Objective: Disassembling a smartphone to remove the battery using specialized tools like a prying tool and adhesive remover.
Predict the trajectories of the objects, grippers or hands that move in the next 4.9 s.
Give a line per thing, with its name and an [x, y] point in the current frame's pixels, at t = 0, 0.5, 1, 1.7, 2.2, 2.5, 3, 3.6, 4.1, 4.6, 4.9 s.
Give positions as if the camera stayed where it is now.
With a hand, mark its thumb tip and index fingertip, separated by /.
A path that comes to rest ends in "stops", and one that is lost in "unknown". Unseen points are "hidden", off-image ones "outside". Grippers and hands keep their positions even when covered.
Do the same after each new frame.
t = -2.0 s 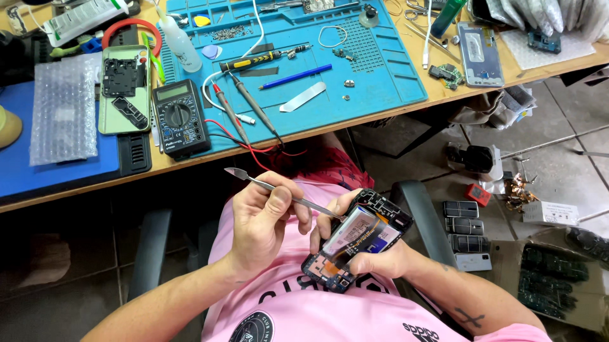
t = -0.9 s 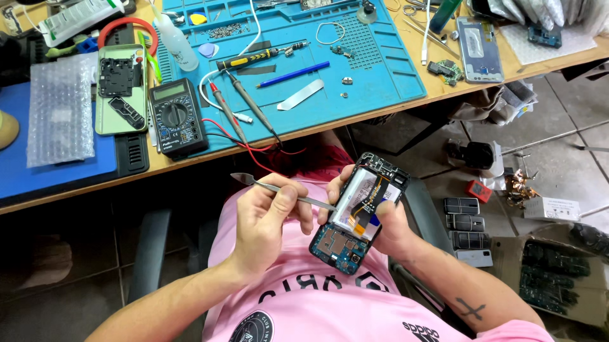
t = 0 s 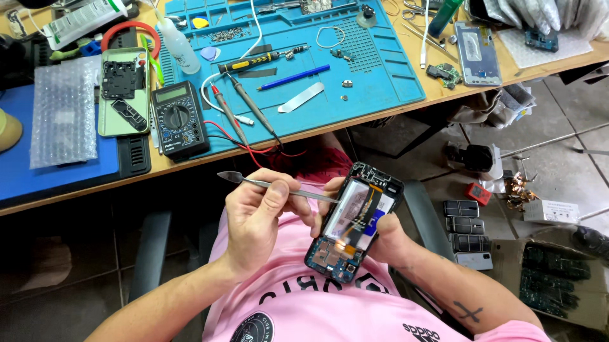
opened black smartphone: [354, 223] [361, 218] [364, 218] [364, 206] [361, 224] [360, 218] [366, 211] [363, 217] [358, 216] [371, 205] [367, 202]
white phone battery with blue sticker: [357, 215] [361, 216] [365, 214] [365, 204] [362, 219] [358, 218] [366, 210] [361, 221] [356, 218] [372, 200] [369, 202]
metal prying tool: [278, 187] [286, 220] [282, 197] [292, 227] [286, 190] [288, 216] [285, 191] [296, 221] [294, 217] [300, 204] [300, 221]
left hand: [284, 185]/[298, 190] [300, 222]/[314, 213] [289, 195]/[302, 198] [309, 222]/[322, 220] [292, 188]/[309, 192] [304, 213]/[322, 215] [291, 190]/[307, 193] [312, 223]/[327, 218] [310, 217]/[325, 219] [310, 206]/[322, 208] [316, 218]/[328, 225]
right hand: [379, 223]/[328, 188] [408, 189]/[337, 206] [416, 190]/[338, 200] [404, 179]/[344, 191] [420, 195]/[328, 209] [409, 193]/[333, 206] [422, 184]/[344, 199] [404, 195]/[337, 207] [402, 187]/[325, 204] [426, 161]/[352, 182] [413, 169]/[352, 184]

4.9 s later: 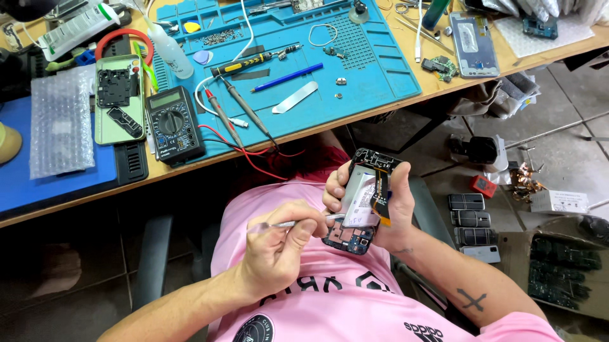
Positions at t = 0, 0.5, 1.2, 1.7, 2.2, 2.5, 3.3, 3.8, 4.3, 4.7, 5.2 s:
opened black smartphone: [362, 201] [351, 222] [354, 216] [345, 248] [344, 250] [352, 243] [347, 256] [354, 249] [358, 247] [361, 247] [364, 245]
white phone battery with blue sticker: [364, 200] [336, 201] [315, 215] [279, 223] [284, 222] [298, 190] [311, 214] [321, 198] [316, 209] [320, 211] [315, 206]
metal prying tool: [293, 223] [269, 186] [267, 174] [270, 153] [259, 143] [201, 119] [270, 168] [262, 199] [253, 234] [251, 226] [256, 251]
left hand: [309, 220]/[322, 226] [278, 179]/[294, 195] [260, 148]/[273, 172] [278, 133]/[278, 162] [265, 114]/[268, 148] [195, 92]/[215, 119] [307, 194]/[309, 194] [291, 187]/[293, 147] [286, 213]/[299, 196] [278, 198]/[292, 175] [293, 228]/[310, 218]
right hand: [407, 166]/[346, 183] [390, 167]/[322, 189] [352, 203]/[333, 178] [343, 251]/[305, 221] [343, 256]/[299, 226] [362, 248]/[312, 197] [340, 237]/[333, 234] [353, 234]/[343, 221] [344, 235]/[331, 225] [343, 235]/[340, 232] [345, 232]/[340, 229]

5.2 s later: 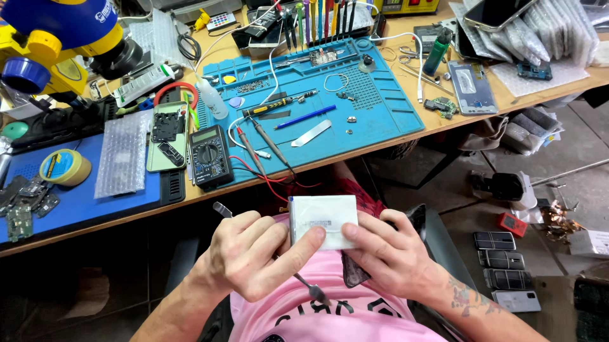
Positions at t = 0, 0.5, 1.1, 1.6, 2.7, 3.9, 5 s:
opened black smartphone: [369, 262] [394, 238] [424, 226] [368, 234] [356, 233] [366, 228] [352, 245]
white phone battery with blue sticker: [324, 222] [334, 244] [344, 228] [312, 193] [318, 206] [313, 195] [323, 199]
metal prying tool: [271, 253] [277, 257] [275, 242] [281, 221] hidden [260, 222] [282, 195]
left hand: [302, 235]/[317, 227] [312, 244]/[326, 240] [313, 247]/[301, 203] [302, 203]/[291, 222] [312, 199]/[316, 199] [279, 211]/[304, 193] [312, 191]/[305, 206]
right hand: [352, 250]/[347, 247] [348, 251]/[352, 239] [365, 234]/[360, 234] [361, 236]/[333, 206] [335, 216]/[331, 210] [338, 227]/[338, 185] [339, 257]/[321, 212]

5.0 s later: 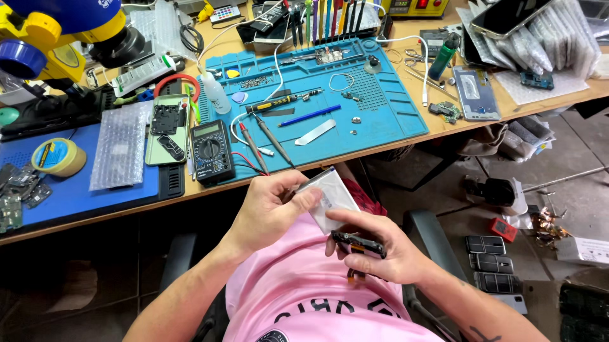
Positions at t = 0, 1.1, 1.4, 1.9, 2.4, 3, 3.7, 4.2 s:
opened black smartphone: [358, 247] [358, 256] [364, 251] [369, 244] [371, 240] [373, 249] [377, 243] [360, 270]
white phone battery with blue sticker: [329, 199] [323, 209] [321, 205] [318, 208] [329, 188] [380, 117] [384, 121] [379, 123]
metal prying tool: [288, 195] hidden hidden hidden [292, 192] [359, 151] [320, 209] [282, 263]
left hand: [318, 192]/[310, 206] [326, 210]/[318, 215] [325, 208]/[308, 216] [334, 210]/[320, 213] [338, 205]/[328, 197] [370, 126]/[362, 134] [367, 111]/[364, 120] [300, 254]/[319, 284]
right hand: [344, 259]/[327, 213] [342, 272]/[323, 225] [352, 257]/[330, 216] [356, 264]/[334, 230] [357, 245]/[343, 198] [363, 233]/[340, 204] [391, 204]/[345, 193] [387, 206]/[326, 215]

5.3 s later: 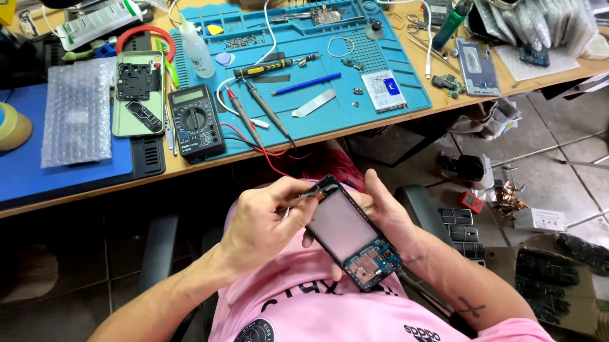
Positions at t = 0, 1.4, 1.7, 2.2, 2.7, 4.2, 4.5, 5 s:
opened black smartphone: [348, 233] [357, 228] [354, 237] [346, 242] [343, 254] [355, 227] [356, 229] [358, 233]
metal prying tool: [300, 198] [255, 215] [243, 223] [239, 235] [214, 212] [266, 227] [262, 256] [230, 227]
left hand: [312, 198]/[319, 199] [275, 226]/[287, 236] [271, 236]/[270, 223] [249, 232]/[264, 231] [217, 213]/[240, 209] [273, 224]/[281, 219] [254, 265]/[286, 241] [277, 233]/[294, 226]
right hand: [364, 173]/[317, 203] [359, 216]/[344, 184] [349, 222]/[336, 192] [343, 231]/[331, 201] [336, 241]/[323, 205] [356, 207]/[340, 179] [358, 209]/[341, 177] [359, 212]/[343, 185]

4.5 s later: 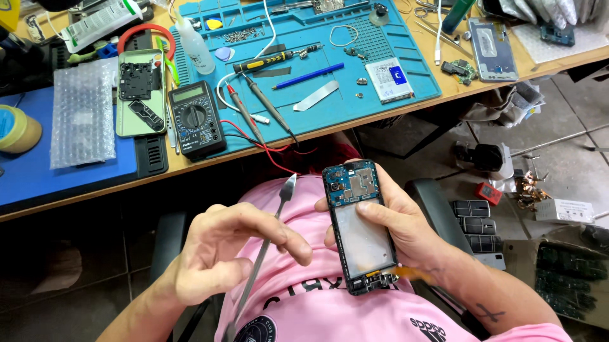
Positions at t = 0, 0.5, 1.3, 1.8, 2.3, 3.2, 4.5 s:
opened black smartphone: [361, 226] [362, 231] [361, 234] [359, 236] [355, 238] [337, 132] [354, 196]
metal prying tool: [260, 256] [226, 228] [235, 244] [237, 245] [229, 243] [236, 75] [242, 99]
black and yellow screwdriver: [277, 57] [277, 57] [277, 57] [277, 57] [277, 57] [277, 57] [251, 47]
left hand: [252, 265]/[284, 241] [275, 233]/[293, 225] [281, 248]/[293, 232] [278, 246]/[292, 232] [268, 238]/[286, 225] [231, 90]/[223, 93] [215, 9]/[223, 34]
right hand: [361, 206]/[345, 173] [362, 209]/[347, 181] [367, 219]/[353, 184] [364, 220]/[350, 185] [362, 225]/[345, 184] [333, 122]/[330, 97] [359, 181]/[344, 147]

